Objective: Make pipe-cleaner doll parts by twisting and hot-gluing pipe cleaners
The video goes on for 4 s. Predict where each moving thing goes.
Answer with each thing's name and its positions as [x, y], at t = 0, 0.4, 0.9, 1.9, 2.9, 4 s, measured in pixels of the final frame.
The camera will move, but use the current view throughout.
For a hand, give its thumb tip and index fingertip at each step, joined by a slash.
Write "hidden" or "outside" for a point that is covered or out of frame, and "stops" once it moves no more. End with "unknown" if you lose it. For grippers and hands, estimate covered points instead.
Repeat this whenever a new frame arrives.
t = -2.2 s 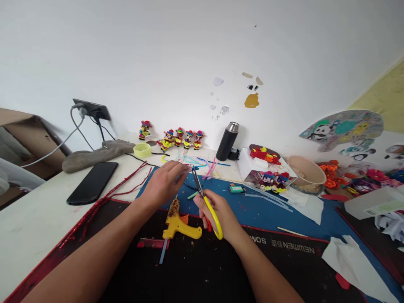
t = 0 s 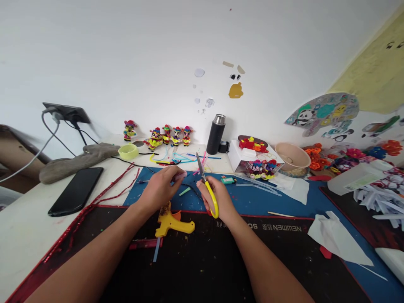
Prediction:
yellow and red handled scissors: [208, 189] [203, 190] [220, 199] [221, 216] stops
left hand: [184, 176]/[183, 176] [182, 176]/[181, 175] [180, 176]/[180, 174] [186, 177]/[180, 173] [192, 182]/[188, 181] [190, 176]/[186, 179]
right hand: [194, 182]/[199, 188] [191, 187]/[197, 191] [211, 198]/[219, 195] [194, 178]/[193, 183] [189, 176]/[190, 180] [192, 174]/[192, 179]

